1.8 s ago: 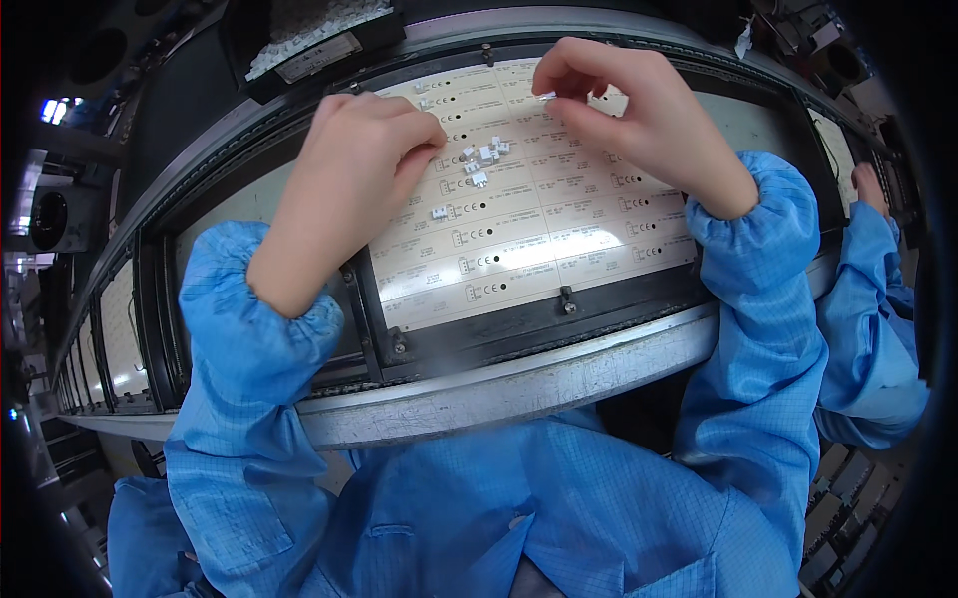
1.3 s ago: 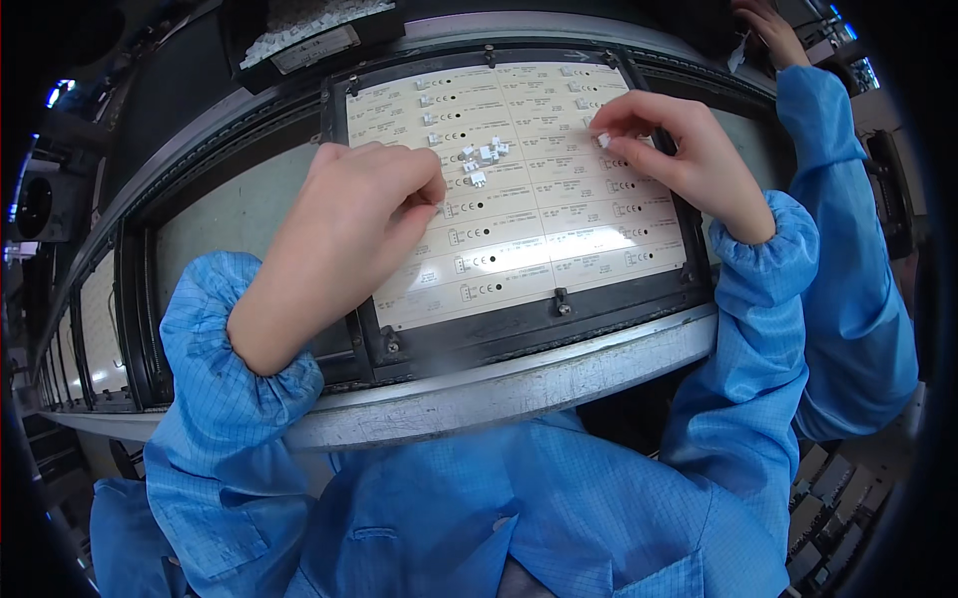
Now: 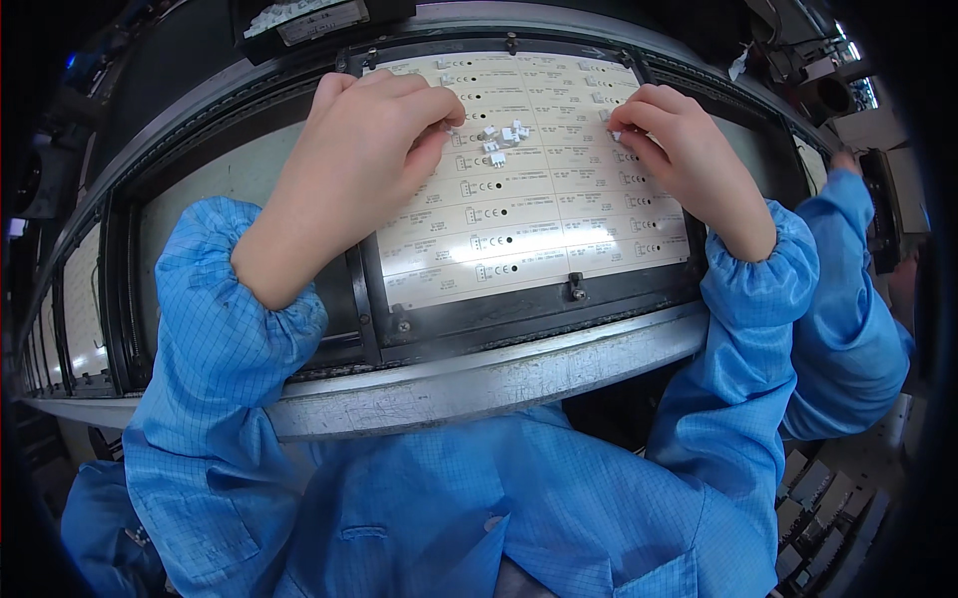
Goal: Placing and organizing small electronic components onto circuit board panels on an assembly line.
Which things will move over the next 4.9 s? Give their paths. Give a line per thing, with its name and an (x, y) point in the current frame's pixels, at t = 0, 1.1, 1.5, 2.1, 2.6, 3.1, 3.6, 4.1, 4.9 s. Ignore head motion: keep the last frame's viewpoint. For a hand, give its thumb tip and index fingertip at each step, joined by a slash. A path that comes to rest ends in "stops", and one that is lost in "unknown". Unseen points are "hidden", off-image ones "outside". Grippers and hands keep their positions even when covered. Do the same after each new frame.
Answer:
small white connector: (454, 129) (449, 135) hidden hidden hidden (493, 136) stops
small white connector: (519, 132) (510, 131) (520, 133) (549, 107) (636, 143) (622, 150) hidden hidden hidden
small white connector: hidden hidden hidden (475, 134) (461, 135) (460, 154) (495, 154) stops
small white connector: hidden hidden hidden hidden (523, 156) (523, 156) (527, 154) (505, 158) (577, 102)
small white connector: hidden hidden hidden hidden (497, 156) (497, 156) (497, 156) (461, 154) (478, 155)
left hand: (439, 131)/(447, 117) (438, 132)/(447, 122) (443, 138)/(451, 128) (462, 145)/(465, 129) (446, 151)/(456, 131) (443, 165)/(448, 153) (436, 170)/(444, 160) (446, 165)/(461, 150) (455, 156)/(468, 153)
right hand: (620, 131)/(614, 120) (509, 140)/(515, 119) (516, 128)/(510, 110) (546, 94)/(543, 90) (642, 152)/(635, 136) (628, 154)/(623, 142) (544, 147)/(537, 125) (515, 151)/(507, 134) (571, 98)/(569, 77)

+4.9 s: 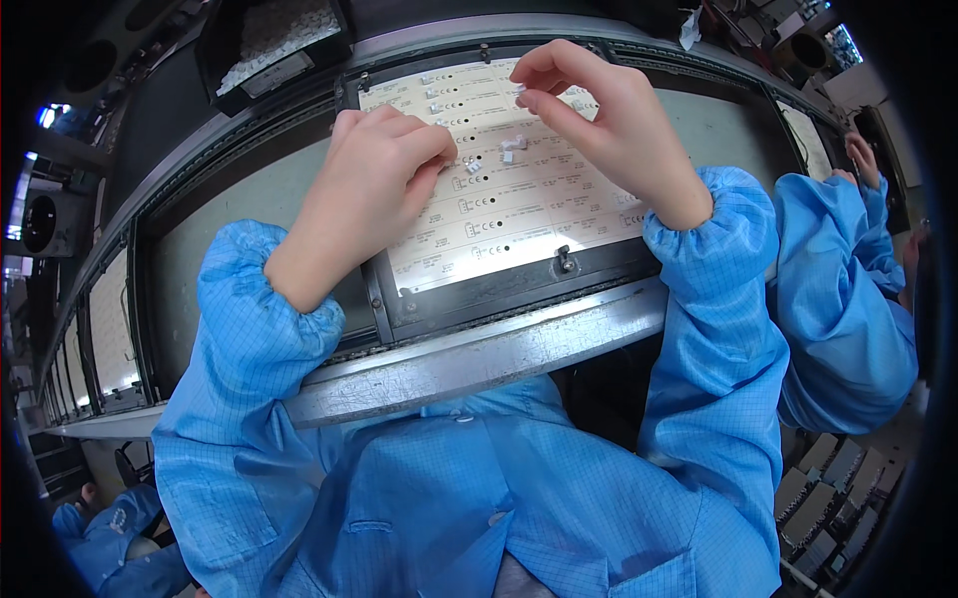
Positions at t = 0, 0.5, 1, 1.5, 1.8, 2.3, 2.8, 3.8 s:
small white connector: (522, 99) (534, 96) (613, 133) (613, 155) (613, 156) hidden hidden hidden
small white connector: (451, 161) (458, 170) (467, 178) (475, 187) (480, 187) (478, 187) (472, 177) hidden
small white connector: (507, 157) (507, 157) (507, 157) (507, 157) (507, 157) (521, 159) (528, 154) (626, 185)
left hand: (432, 165)/(443, 161) (450, 166)/(457, 165) (466, 167)/(472, 155) (459, 197)/(468, 192) (468, 196)/(474, 191) (468, 194)/(472, 189) (457, 182)/(466, 174) (510, 136)/(510, 129)
right hand: (525, 97)/(521, 79) (537, 91)/(525, 67) (622, 139)/(614, 123) (622, 160)/(615, 152) (621, 157)/(617, 151) (537, 162)/(531, 148) (538, 149)/(535, 137) (631, 182)/(626, 168)

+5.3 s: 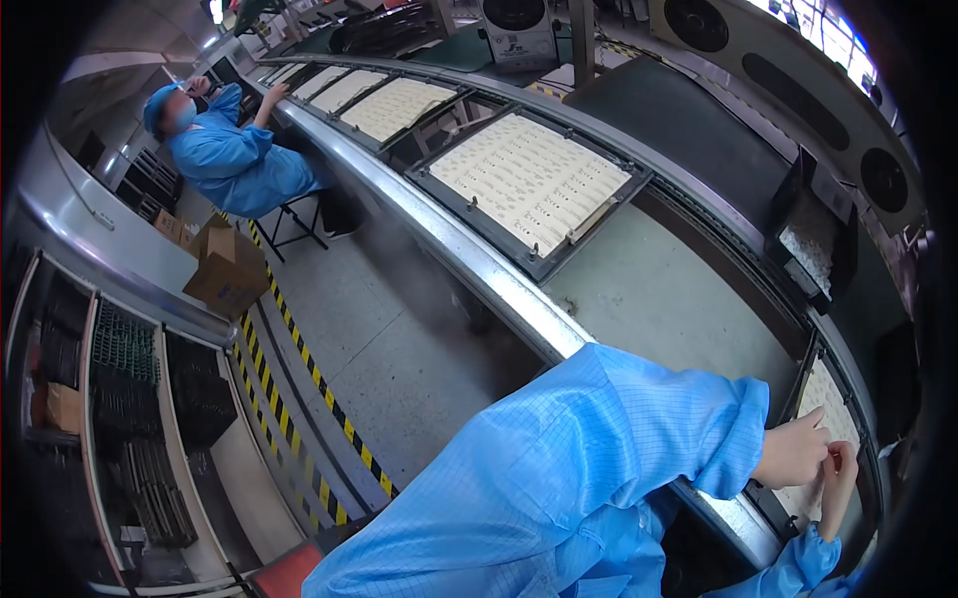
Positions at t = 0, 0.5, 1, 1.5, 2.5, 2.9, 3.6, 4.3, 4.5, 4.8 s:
left hand: (788, 475)/(790, 468) (788, 474)/(788, 470) (797, 466)/(797, 465) (799, 477)/(800, 473) (788, 459)/(794, 460) (791, 456)/(791, 457) (779, 464)/(794, 464) (752, 444)/(766, 448) (751, 446)/(763, 445) (768, 440)/(770, 428)
right hand: (825, 459)/(827, 453) (828, 459)/(828, 455) (818, 451)/(819, 453) (816, 467)/(819, 467) (863, 456)/(863, 454) (858, 450)/(857, 447) (857, 447)/(856, 448) (840, 457)/(845, 452) (742, 511)/(753, 511) (626, 519)/(633, 517)

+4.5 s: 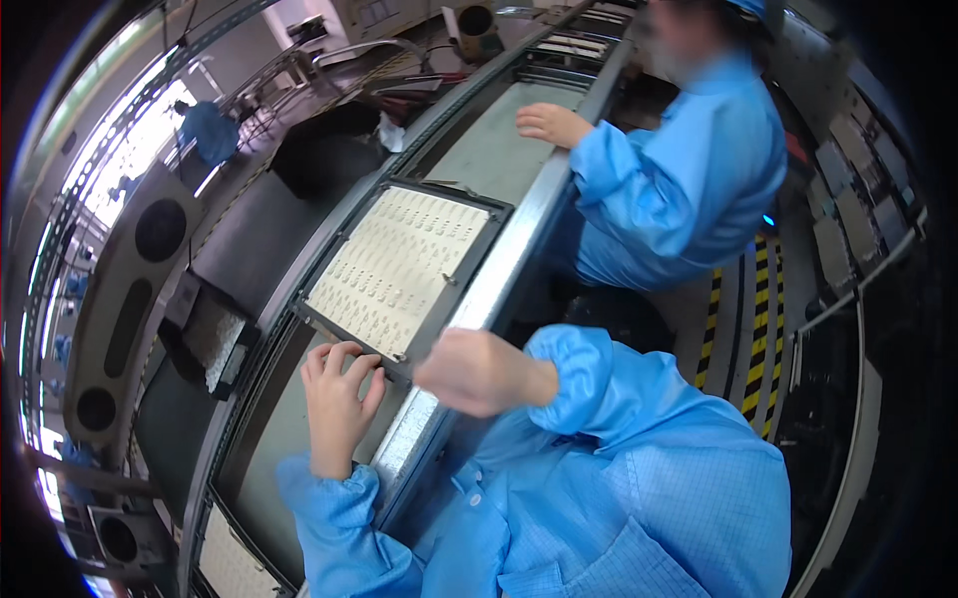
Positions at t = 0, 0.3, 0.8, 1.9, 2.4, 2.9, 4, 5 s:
left hand: (379, 376)/(375, 361) (372, 353)/(362, 355) (355, 371)/(340, 388) (331, 436)/(322, 454) (317, 442)/(312, 464) (315, 448)/(313, 462) (315, 451)/(310, 457) (485, 466)/(480, 467)
right hand: (430, 382)/(422, 376) (491, 467)/(487, 460) (487, 459)/(485, 450) (631, 333)/(629, 325) (641, 320)/(641, 314) (640, 320)/(640, 315) (636, 306)/(636, 299) (659, 290)/(658, 275)

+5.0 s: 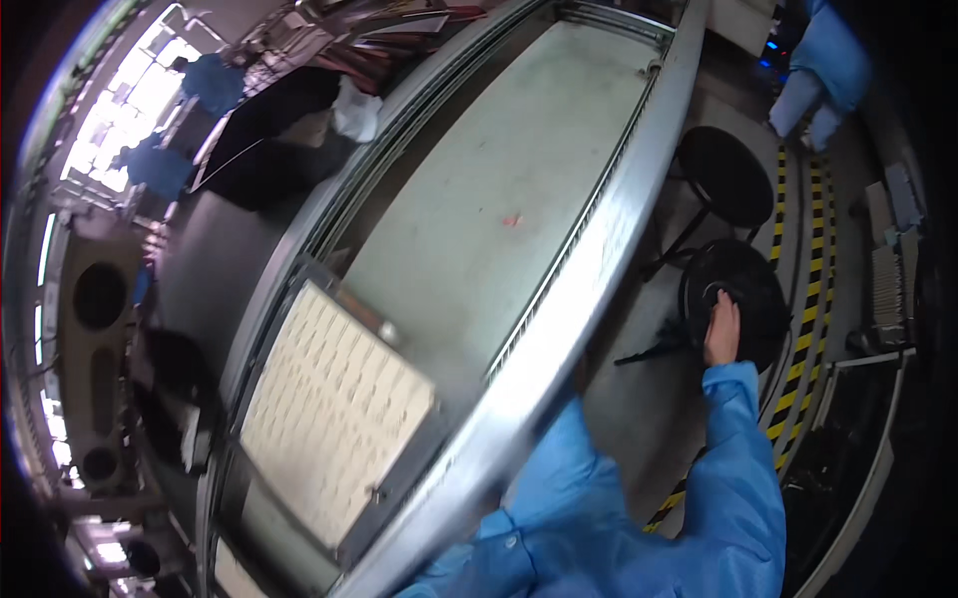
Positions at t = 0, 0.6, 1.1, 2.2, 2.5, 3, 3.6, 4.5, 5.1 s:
small white connector: hidden hidden hidden hidden hidden (308, 288) (333, 331) (408, 331) (404, 330)
small white connector: hidden hidden hidden hidden hidden (354, 399) (354, 399) (314, 392) (295, 401)
left hand: (485, 482)/(481, 478) (497, 371)/(496, 364) (556, 446)/(549, 431) (281, 415)/(260, 424) (260, 371)/(247, 371) (221, 384)/(209, 372) (352, 412)/(340, 395) (319, 401)/(315, 392) (295, 407)/(292, 401)
right hand: (714, 317)/(718, 298) (714, 224)/(715, 206) (689, 75)/(687, 66) (351, 255)/(345, 254) (355, 260)/(349, 261) (326, 280)/(315, 277) (352, 321)/(340, 322) (430, 325)/(419, 319) (285, 219)/(283, 217)

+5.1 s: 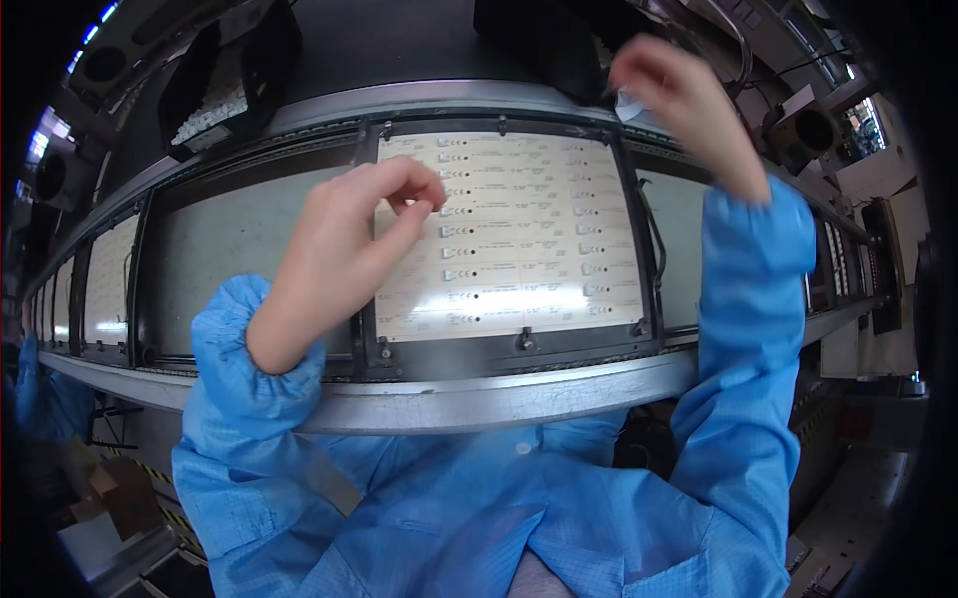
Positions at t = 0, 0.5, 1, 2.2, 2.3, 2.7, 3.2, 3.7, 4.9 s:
small white connector: (434, 205) (469, 285) (465, 292) hidden hidden hidden hidden (475, 294) hidden
left hand: (428, 211)/(428, 200) (449, 289)/(465, 276) (440, 300)/(454, 292) (516, 269)/(518, 260) (512, 269)/(517, 260) (505, 272)/(516, 260) (455, 333)/(467, 326) (448, 334)/(465, 325) (447, 316)/(466, 311)
right hand: (617, 82)/(611, 76) (576, 44)/(570, 41) (601, 29)/(604, 29) (628, 306)/(620, 288) (621, 313)/(613, 298) (621, 311)/(614, 298) (654, 229)/(655, 195) (671, 68)/(685, 84) (689, 96)/(693, 105)

